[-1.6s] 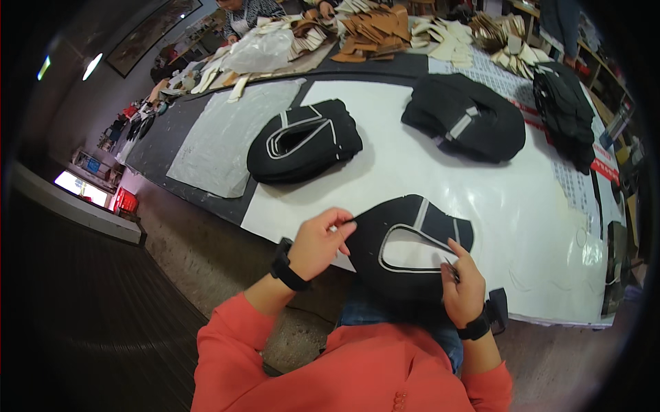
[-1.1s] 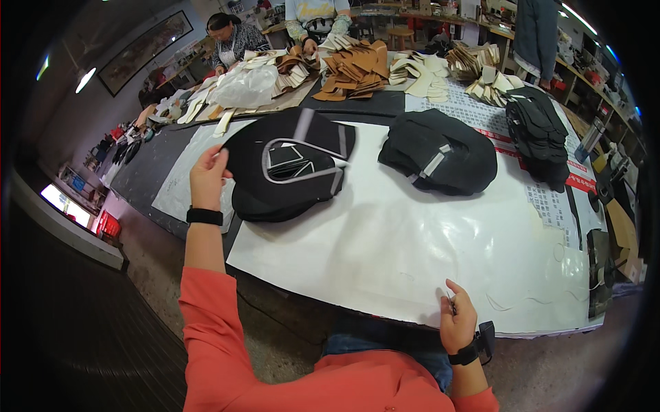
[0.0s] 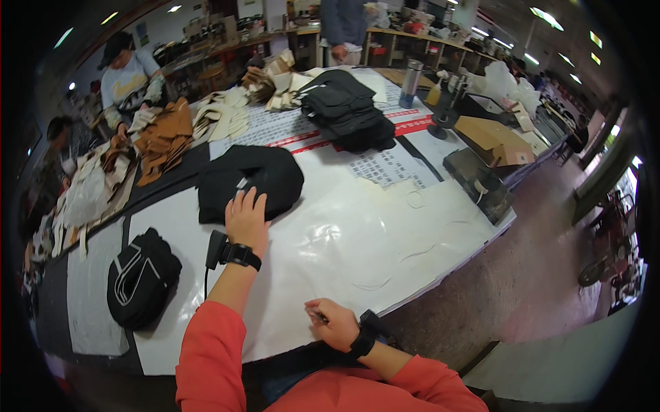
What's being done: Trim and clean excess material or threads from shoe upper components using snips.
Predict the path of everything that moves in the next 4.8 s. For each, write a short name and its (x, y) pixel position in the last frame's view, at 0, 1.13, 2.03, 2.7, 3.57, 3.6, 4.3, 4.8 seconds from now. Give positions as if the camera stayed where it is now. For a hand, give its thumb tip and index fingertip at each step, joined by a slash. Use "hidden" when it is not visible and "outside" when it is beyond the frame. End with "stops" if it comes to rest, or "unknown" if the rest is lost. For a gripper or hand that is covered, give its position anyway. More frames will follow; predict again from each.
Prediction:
black shoe upper: (251, 180) (195, 157) (282, 297) (281, 299) (275, 298) stops
metal thread snips: (319, 316) (314, 319) (391, 260) (341, 286) (299, 332) (299, 331) (300, 330) (298, 336)
thin white tape strip: (397, 263) (397, 263) (422, 251) (392, 264) (288, 338) (288, 337) (289, 336) (287, 341)
left hand: (265, 222)/(262, 194) (177, 178)/(174, 174) (298, 342)/(313, 334) (282, 344)/(282, 329) (286, 346)/(286, 340) stops
right hand: (310, 317)/(309, 308) (309, 320)/(307, 312) (377, 260)/(379, 262) (347, 292)/(349, 289) (299, 342)/(301, 337) stops

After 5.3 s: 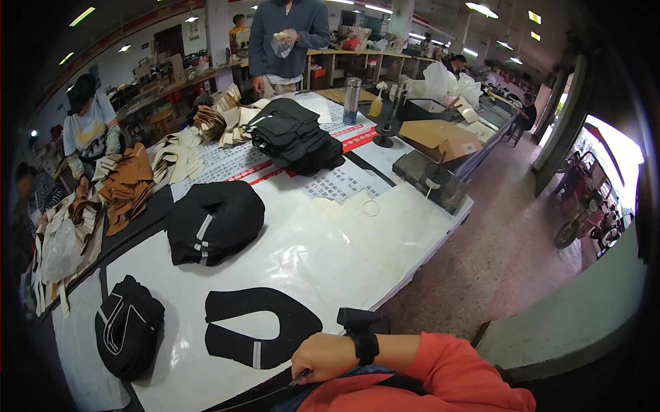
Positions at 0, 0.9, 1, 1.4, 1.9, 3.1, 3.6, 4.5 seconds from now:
metal thread snips: (300, 376) (363, 220) (318, 262) (268, 347) (268, 343) (271, 328) (246, 301) (254, 303)
thin white tape strip: (263, 396) (319, 280) (301, 295) (303, 292) (259, 357) (262, 349) (242, 314) hidden
left hand: outside (257, 363)/(255, 360) (271, 363)/(269, 362) (263, 364)/(260, 362) (255, 364)/(251, 363) (258, 372)/(255, 374) (271, 375)/(248, 359) (283, 377)/(264, 363)
right hand: (303, 381)/(302, 378) (351, 216)/(354, 205) (306, 268)/(302, 259) (262, 367)/(254, 352) (268, 353)/(263, 351) (270, 340)/(268, 335) (243, 309)/(246, 304) (253, 310)/(253, 306)

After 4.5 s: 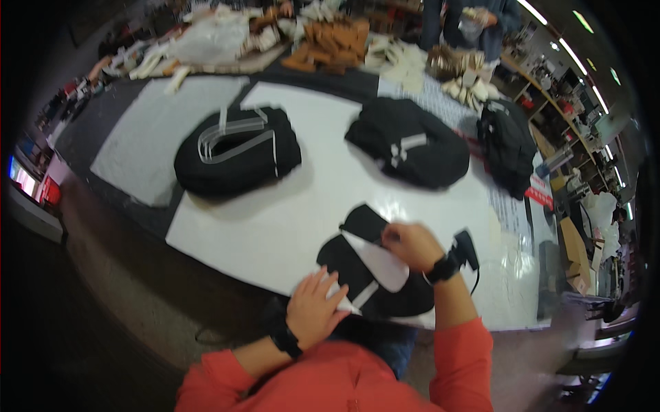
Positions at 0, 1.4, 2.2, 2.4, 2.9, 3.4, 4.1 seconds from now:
metal thread snips: (391, 236) (356, 244) (345, 231) (351, 239) (378, 286) (370, 291) (366, 292)
thin white tape strip: hidden (342, 267) (344, 255) (349, 247) (361, 257) stops
left hand: (346, 312)/(346, 288) (331, 297)/(332, 272) (337, 279)/(342, 268) (340, 274)/(346, 265) (338, 274)/(346, 263) (337, 274)/(345, 264) (342, 275)/(352, 251)
right hand: (385, 240)/(386, 236) (354, 254)/(355, 250) (351, 242)/(354, 238) (355, 245)/(357, 233) (387, 287)/(375, 266) (381, 293)/(370, 274) (370, 300)/(367, 275)

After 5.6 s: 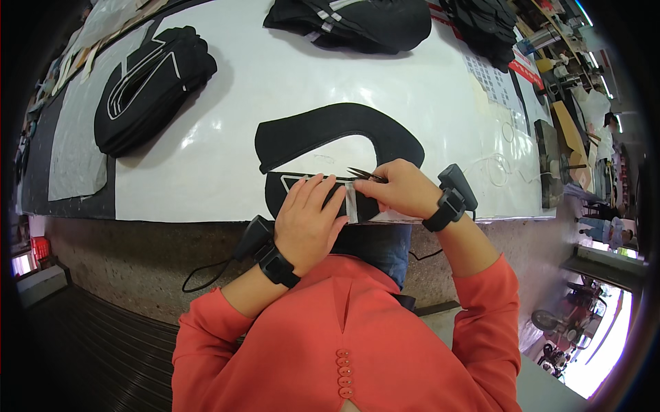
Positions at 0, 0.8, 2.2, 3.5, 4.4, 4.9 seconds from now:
black shoe upper: (340, 160) (340, 159) (338, 159) (332, 144) (331, 154) (328, 155)
metal thread snips: (367, 175) (369, 165) (373, 168) (359, 160) stops
thin white tape strip: (342, 179) (344, 179) (313, 180) (295, 176) stops
left hand: (340, 219)/(342, 189) (342, 219)/(344, 189) (356, 212)/(363, 197) (357, 205)/(356, 196) stops
right hand: (359, 185)/(374, 197) (362, 178)/(371, 181) (372, 178)/(377, 178) (358, 175)/(363, 172) stops

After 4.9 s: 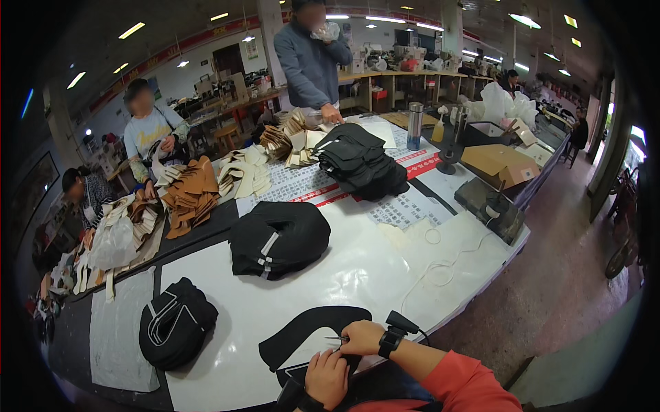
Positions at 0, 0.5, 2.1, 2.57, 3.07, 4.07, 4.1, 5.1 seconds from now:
metal thread snips: (338, 338) (339, 339) (350, 339) (350, 335) (351, 334) (356, 333) (357, 333) (345, 339)
thin white tape strip: (296, 367) (297, 366) (309, 368) (310, 365) (309, 365) (317, 364) (318, 365) (299, 371)
left hand: (348, 369)/(344, 363) (349, 368)/(345, 362) (354, 370)/(351, 364) (355, 367)/(352, 361) (354, 367)/(352, 361) (358, 368)/(357, 361) (358, 369)/(357, 363) (339, 379)/(342, 369)
right hand: (341, 349)/(346, 343) (342, 348)/(348, 344) (352, 348)/(358, 345) (352, 345)/(358, 342) (352, 345)/(358, 341) (358, 343)/(367, 341) (358, 344)/(367, 342) (349, 351)/(354, 348)

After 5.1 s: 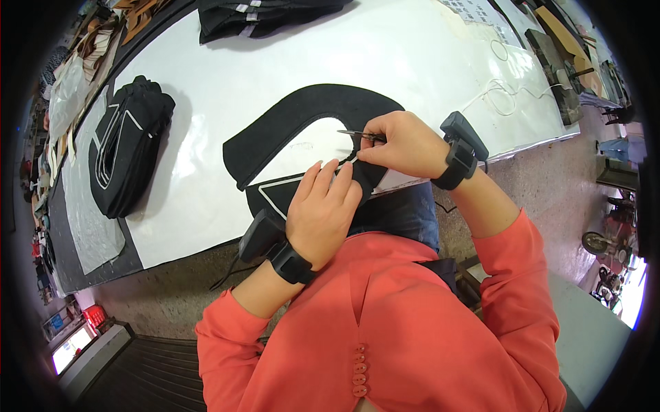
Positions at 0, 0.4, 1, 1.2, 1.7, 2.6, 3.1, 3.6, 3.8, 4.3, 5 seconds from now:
metal thread snips: (362, 135) (354, 135) (352, 128) (351, 123) (350, 127) (356, 132) (359, 137) (359, 130) (354, 140) (356, 132) (364, 137)
thin white tape strip: (287, 181) (285, 181) (284, 179) (284, 179) (282, 171) (285, 148) (286, 140) (285, 138) (284, 136) (283, 136) (287, 129)
left hand: (345, 199)/(351, 183) (347, 191)/(356, 176) (350, 183)/(363, 167) (350, 184)/(361, 167) (344, 188)/(361, 169) (347, 191)/(354, 179) (342, 197)/(352, 185) (343, 193)/(354, 181) (344, 193)/(354, 180) (351, 188)/(361, 174) (347, 192)/(360, 177)
right hand: (365, 155)/(372, 151) (366, 149)/(372, 145) (363, 143)/(368, 137) (364, 138)/(368, 133) (361, 140)/(368, 134) (365, 148)/(371, 141) (366, 152)/(372, 144) (366, 145)/(372, 137) (363, 151)/(370, 144) (365, 147)/(372, 141) (368, 150)/(372, 143)

